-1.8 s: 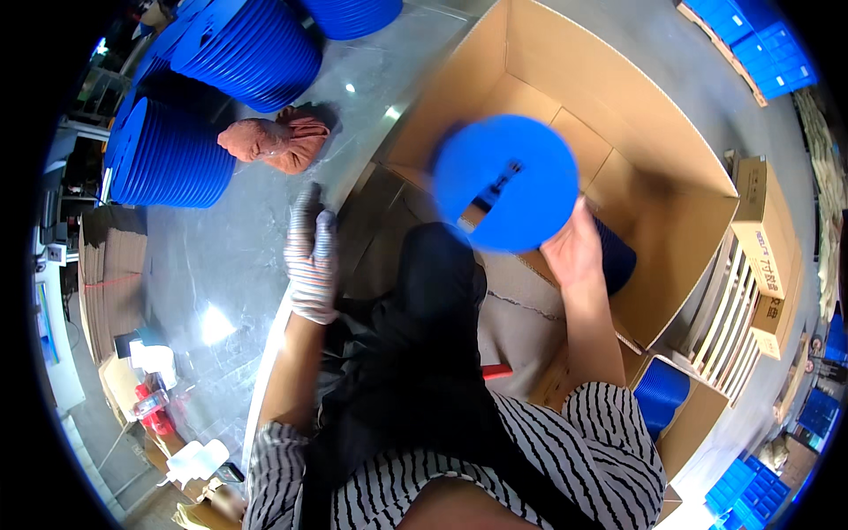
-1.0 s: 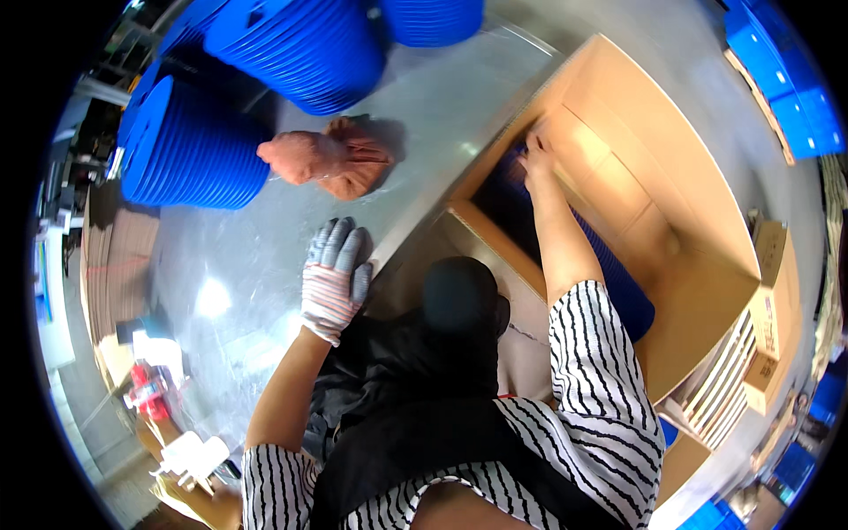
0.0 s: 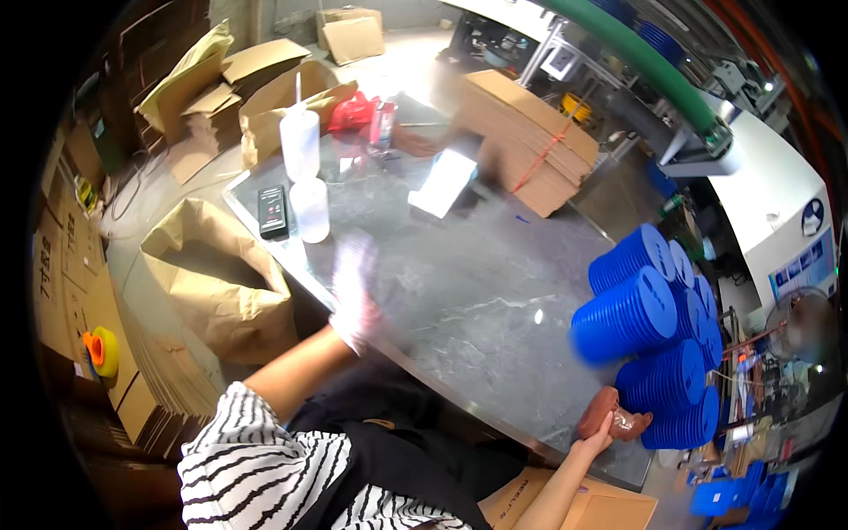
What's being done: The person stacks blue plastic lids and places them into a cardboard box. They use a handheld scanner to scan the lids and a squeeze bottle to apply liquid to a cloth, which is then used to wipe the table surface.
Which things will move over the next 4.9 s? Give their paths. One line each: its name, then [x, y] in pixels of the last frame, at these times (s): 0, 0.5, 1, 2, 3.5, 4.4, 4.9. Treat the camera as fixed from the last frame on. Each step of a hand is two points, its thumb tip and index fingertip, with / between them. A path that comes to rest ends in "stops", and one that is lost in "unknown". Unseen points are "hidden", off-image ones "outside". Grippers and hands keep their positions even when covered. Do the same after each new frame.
reddish-brown cloth pad: [610, 417] [494, 336] [524, 360] [528, 385] [534, 383] stops
white squeeze bottle: [310, 208] [331, 216] [429, 406] [433, 404] [446, 424] [464, 406] [442, 410]
left hand: [401, 295]/[373, 252] [350, 242]/[317, 196] [418, 431]/[450, 372] [425, 431]/[455, 378] [426, 447]/[467, 399] [445, 432]/[485, 382] [423, 437]/[462, 389]
right hand: [607, 411]/[606, 405] [518, 344]/[513, 326] [536, 361]/[525, 347] [536, 385]/[525, 371] [544, 386]/[533, 368] stops

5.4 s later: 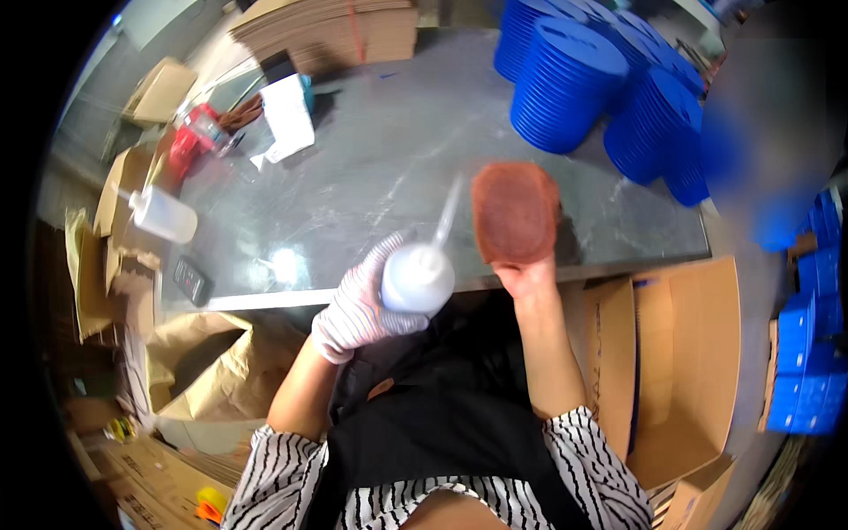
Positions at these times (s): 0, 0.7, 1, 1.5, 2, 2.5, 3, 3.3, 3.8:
reddish-brown cloth pad: [515, 212] [570, 201] stops
white squeeze bottle: [416, 281] [299, 172] [299, 175] [299, 175] [297, 175] [225, 189] [211, 197] stops
black handheld meter: [191, 280] [191, 280] [185, 274] [299, 234] [397, 209] [397, 202] [403, 163] [305, 150] [289, 155]
white paper strip: [286, 118] [286, 118] [286, 118] [286, 118] [286, 118] [286, 118] [294, 114] [291, 136] [289, 121]
left hand: [429, 326]/[402, 233] [313, 185]/[266, 160] [214, 258]/[184, 255] [337, 260]/[270, 224] [324, 187]/[255, 191] [252, 196]/[195, 206] [300, 164]/[299, 157] [301, 204]/[300, 194] [302, 203]/[299, 187]
right hand: [538, 205]/[517, 195] [640, 198]/[636, 203] [597, 235]/[611, 216] [346, 239]/[340, 223] [412, 191]/[412, 181] [403, 240]/[415, 191] [422, 191]/[433, 161] [336, 179]/[331, 141] [318, 180]/[303, 154]

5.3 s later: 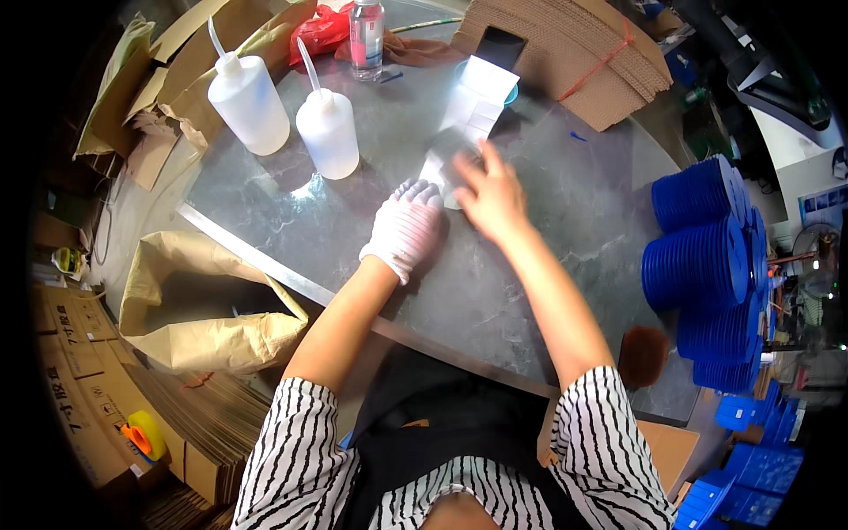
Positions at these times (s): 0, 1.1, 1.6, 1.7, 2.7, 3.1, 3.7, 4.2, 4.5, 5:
black handheld meter: [458, 162] [445, 164] [547, 183] [561, 194] [764, 288] [763, 290] [741, 252] stops
white paper strip: [468, 119] [472, 116] [467, 134] [470, 136] stops
left hand: [432, 215]/[435, 196] [436, 218]/[433, 208] [431, 211]/[430, 198] [431, 210]/[431, 198] [412, 202]/[413, 195] [414, 200]/[417, 194] [416, 202]/[417, 194] [410, 202]/[414, 193] [411, 202]/[414, 193] [418, 198]/[418, 190]
right hand: [460, 197]/[454, 162] [453, 200]/[451, 166] [593, 218]/[538, 187] [607, 234]/[550, 196] [746, 307]/[768, 299] [745, 308]/[768, 302] [734, 262]/[749, 257] [729, 262]/[741, 255] stops

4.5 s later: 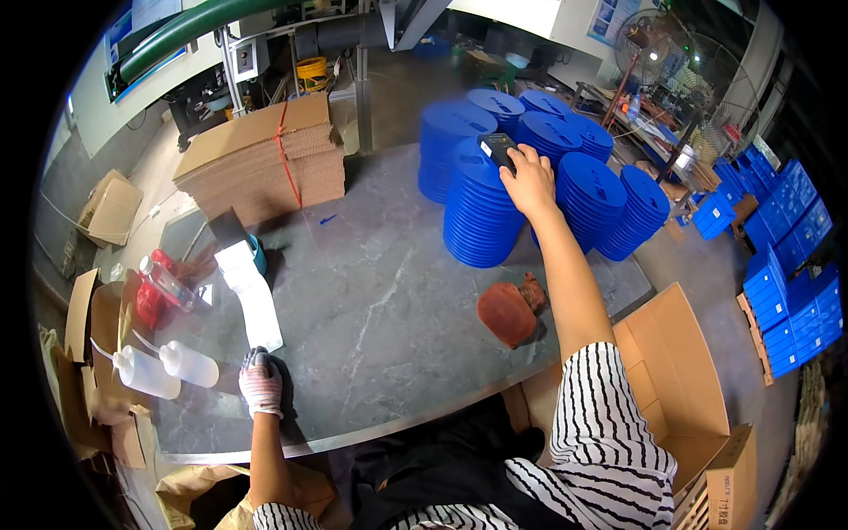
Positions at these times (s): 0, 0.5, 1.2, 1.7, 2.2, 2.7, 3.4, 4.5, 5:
black handheld meter: [504, 152] [499, 152] [498, 155] [593, 155] [597, 173] [598, 172] [582, 165] [586, 162] [590, 165]
white paper strip: [252, 295] [248, 301] [252, 295] [259, 295] [262, 292] [262, 292] [261, 293] [261, 291] [268, 290]
right hand: [504, 170]/[512, 151] [499, 169]/[508, 146] [497, 173]/[503, 151] [585, 170]/[601, 154] [593, 187]/[604, 172] [594, 187]/[605, 171] [580, 182]/[590, 164] [585, 179]/[595, 158] [587, 181]/[597, 164]

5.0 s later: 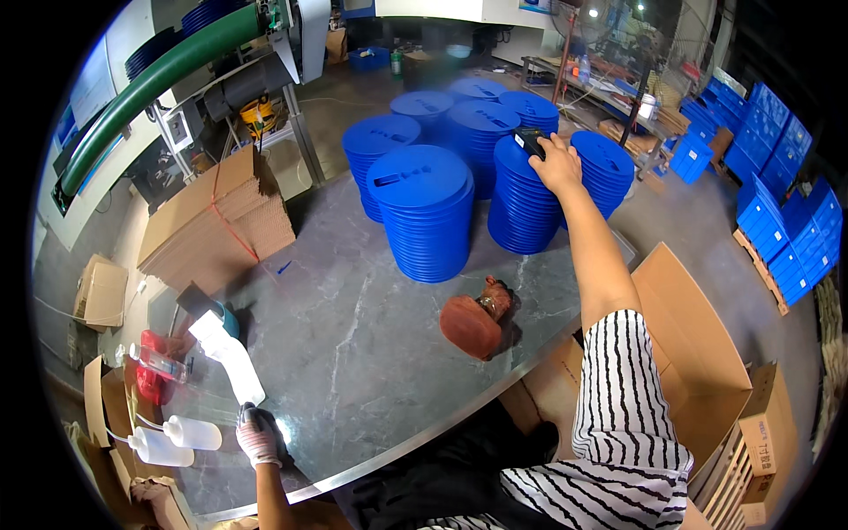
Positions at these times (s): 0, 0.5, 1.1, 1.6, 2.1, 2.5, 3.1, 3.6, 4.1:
black handheld meter: [533, 143] [533, 142] [604, 135] [602, 146] [597, 145] [552, 148] [335, 376] [320, 413] [316, 408]
white paper strip: [232, 358] [229, 358] [232, 352] [233, 352] [227, 356] [220, 356] [213, 378] stops
left hand: [258, 417]/[259, 415] [256, 418]/[257, 415] [251, 414]/[244, 403] [246, 414]/[240, 403] [247, 420]/[237, 408] [256, 416]/[241, 401] [290, 467]/[266, 455] [302, 468]/[280, 456] [299, 470]/[281, 457]
right hand: [533, 161]/[541, 140] [534, 160]/[541, 138] [597, 148]/[613, 132] [597, 159]/[608, 147] [594, 157]/[605, 143] [581, 158]/[552, 144] [377, 360]/[310, 379] [337, 443]/[324, 410] [335, 439]/[321, 406]

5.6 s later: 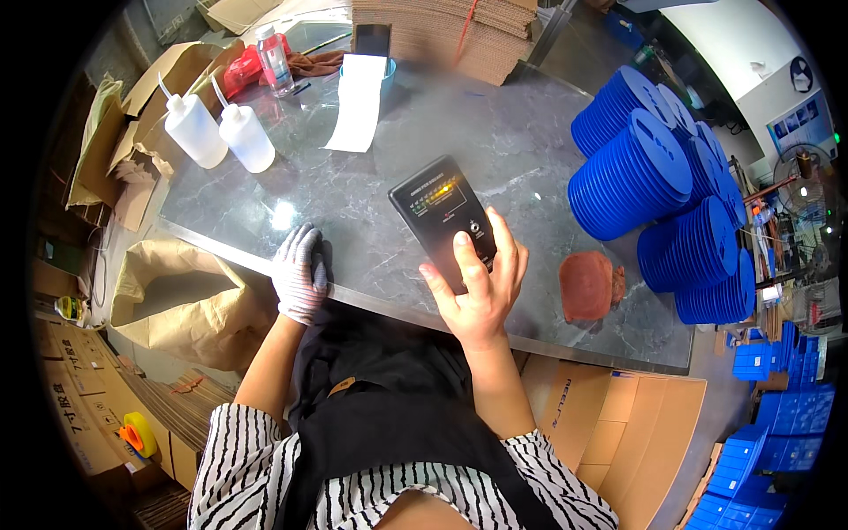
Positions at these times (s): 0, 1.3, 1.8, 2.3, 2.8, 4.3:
black handheld meter: [444, 223] [469, 238] [470, 243] [478, 246] [467, 244] [451, 273]
left hand: [317, 257]/[316, 232] [318, 256]/[317, 232] [318, 258]/[318, 231] [318, 256]/[317, 231] [318, 256]/[318, 231] [435, 331]/[414, 275]
right hand: [423, 266]/[458, 232] [522, 262]/[449, 221] [524, 269]/[451, 225] [521, 267]/[457, 227] [517, 266]/[445, 231] [488, 246]/[477, 256]

